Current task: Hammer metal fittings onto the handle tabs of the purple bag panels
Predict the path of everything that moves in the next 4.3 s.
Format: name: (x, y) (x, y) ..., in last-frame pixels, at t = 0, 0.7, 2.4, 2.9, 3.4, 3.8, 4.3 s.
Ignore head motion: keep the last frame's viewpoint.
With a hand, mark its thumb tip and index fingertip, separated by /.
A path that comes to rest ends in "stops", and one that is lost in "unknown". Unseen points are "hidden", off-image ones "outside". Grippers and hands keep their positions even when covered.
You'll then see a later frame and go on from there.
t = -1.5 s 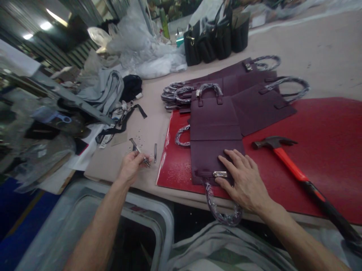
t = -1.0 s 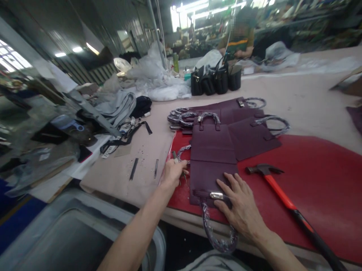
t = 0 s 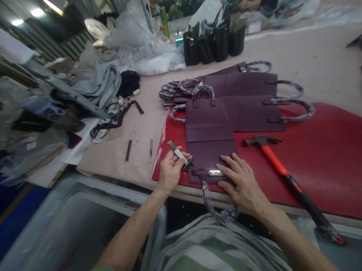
two-pronged metal punch: (179, 154) (180, 157) (174, 161) (173, 161) (173, 162) (175, 162) (171, 160)
left hand: (186, 157)/(181, 148) (188, 163)/(188, 157) (183, 166)/(185, 164) (184, 167)/(186, 166) (182, 169)/(185, 167) (185, 169)/(187, 168) (179, 166)/(183, 166)
right hand: (220, 178)/(217, 166) (203, 239)/(192, 223) (198, 188)/(195, 196) (200, 188)/(197, 197) (198, 188)/(198, 199) (199, 179)/(201, 193) (197, 183)/(199, 194)

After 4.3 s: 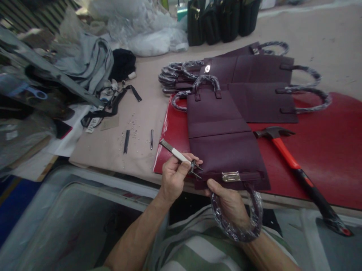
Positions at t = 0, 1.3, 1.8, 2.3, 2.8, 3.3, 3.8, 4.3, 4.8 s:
claw hammer with red and black handle: (295, 166) (295, 166) (295, 166) (295, 166) (295, 166) (294, 165) (359, 168) (262, 186) (296, 162)
two-pronged metal punch: (179, 154) (185, 154) (188, 159) (194, 149) (199, 162) (203, 161) (206, 159) (204, 162) (202, 161)
left hand: (189, 161)/(192, 160) (196, 161)/(198, 161) (198, 167)/(200, 165) (201, 159)/(204, 157) (205, 169)/(207, 166) stops
right hand: (208, 179)/(208, 190) (206, 186)/(202, 190) (207, 187)/(202, 190) (212, 178)/(206, 180) (227, 210)/(221, 208) (291, 167)/(305, 172) (337, 192)/(316, 192) (283, 203)/(285, 207) (295, 169)/(295, 169)

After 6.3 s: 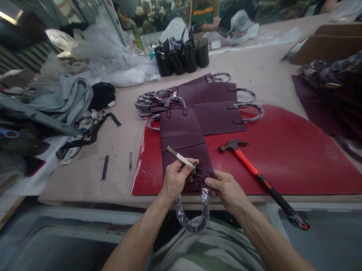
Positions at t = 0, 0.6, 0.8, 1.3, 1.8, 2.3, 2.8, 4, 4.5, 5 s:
two-pronged metal punch: (182, 159) (182, 160) (185, 160) (187, 157) (189, 160) (200, 165) (206, 171) (205, 170) (209, 168) (116, 153)
left hand: (192, 163)/(195, 161) (193, 166)/(195, 165) (195, 167)/(198, 164) (196, 164)/(199, 162) (197, 168)/(200, 164) (203, 173)/(206, 170) (207, 176)/(208, 174) (207, 177)/(208, 177) (208, 175)/(209, 173) (119, 156)/(120, 162)
right hand: (203, 179)/(204, 181) (202, 181)/(203, 180) (203, 180)/(201, 178) (206, 184)/(207, 185) (205, 183)/(205, 182) (212, 186)/(213, 193) (252, 174)/(255, 172) (262, 192)/(269, 198) (212, 177)/(208, 169) (207, 182)/(202, 171)

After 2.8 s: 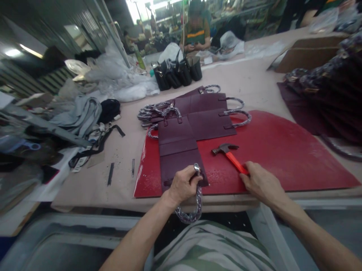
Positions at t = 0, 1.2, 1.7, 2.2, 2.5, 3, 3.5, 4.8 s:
two-pronged metal punch: (197, 169) (196, 169) (200, 167) (121, 159) (119, 164) stops
thin round metal punch: (133, 168) (133, 168) (133, 168) (133, 168) (133, 168) (133, 168) (134, 162) (148, 170)
left hand: (200, 176)/(201, 174) (200, 176)/(200, 176) (201, 175)/(202, 173) (123, 162)/(124, 168) (122, 170)/(120, 174) (135, 162)/(132, 166) (136, 163)/(137, 166) (163, 189)/(172, 189)
right hand: (242, 173)/(244, 170) (239, 183)/(250, 190) (204, 176)/(201, 170) (201, 182)/(196, 172) (200, 182)/(196, 172) (199, 181)/(195, 171) (199, 182)/(195, 172) (204, 180)/(200, 185)

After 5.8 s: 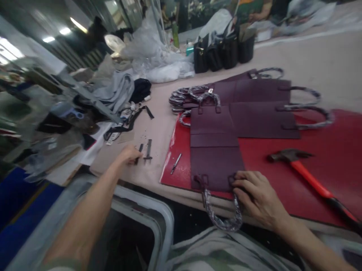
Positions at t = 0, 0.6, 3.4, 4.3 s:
claw hammer with red and black handle: (321, 190) (321, 190) (272, 202) (311, 194)
flat dark metal chisel: (155, 154) (182, 157) (216, 177) (211, 177)
right hand: (238, 189)/(234, 187) (238, 189)/(235, 187) (296, 218)/(308, 230) (233, 188)/(231, 175)

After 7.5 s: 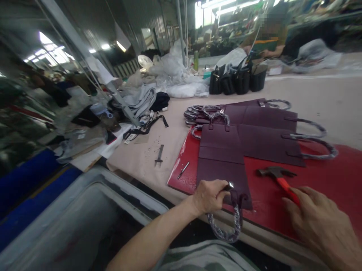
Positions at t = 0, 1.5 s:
flat dark metal chisel: (230, 187) (180, 158)
thin round metal punch: (183, 170) (211, 176)
left hand: (227, 193)/(229, 192) (211, 171)/(206, 170)

